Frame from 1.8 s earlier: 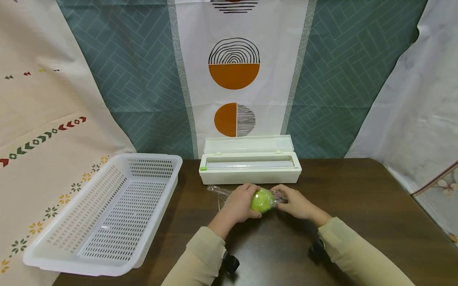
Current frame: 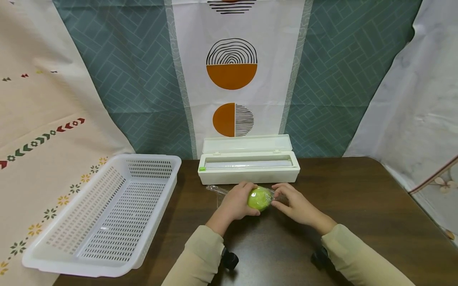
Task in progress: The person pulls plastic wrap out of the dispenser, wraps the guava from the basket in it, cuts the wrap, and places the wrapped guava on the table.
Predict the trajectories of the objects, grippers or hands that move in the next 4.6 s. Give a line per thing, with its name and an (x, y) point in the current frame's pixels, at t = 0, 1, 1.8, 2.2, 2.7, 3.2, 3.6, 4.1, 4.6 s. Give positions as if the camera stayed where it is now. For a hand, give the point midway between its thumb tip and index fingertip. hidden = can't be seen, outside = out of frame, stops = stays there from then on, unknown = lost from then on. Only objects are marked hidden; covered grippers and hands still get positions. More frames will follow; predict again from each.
right hand: (272, 202) (271, 192) (272, 190) (272, 190) (269, 196) (269, 197) (270, 201) (270, 196) (269, 201)

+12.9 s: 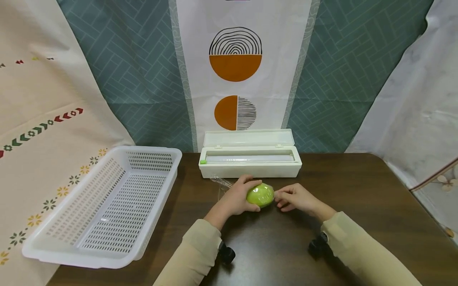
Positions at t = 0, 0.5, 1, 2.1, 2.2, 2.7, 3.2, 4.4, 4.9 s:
left hand: (259, 195) (257, 194) (243, 193) (231, 194) (231, 194) (231, 189) (234, 189) (236, 192) (236, 192)
right hand: (272, 196) (264, 190) (258, 194) stops

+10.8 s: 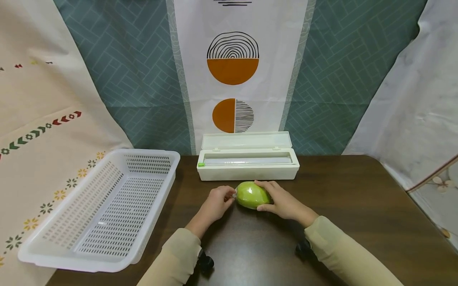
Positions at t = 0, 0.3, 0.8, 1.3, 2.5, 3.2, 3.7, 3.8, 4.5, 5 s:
left hand: (233, 196) (234, 195) (234, 194) (234, 193) (234, 191) (234, 192) (234, 194) (234, 193) (231, 186) (234, 185)

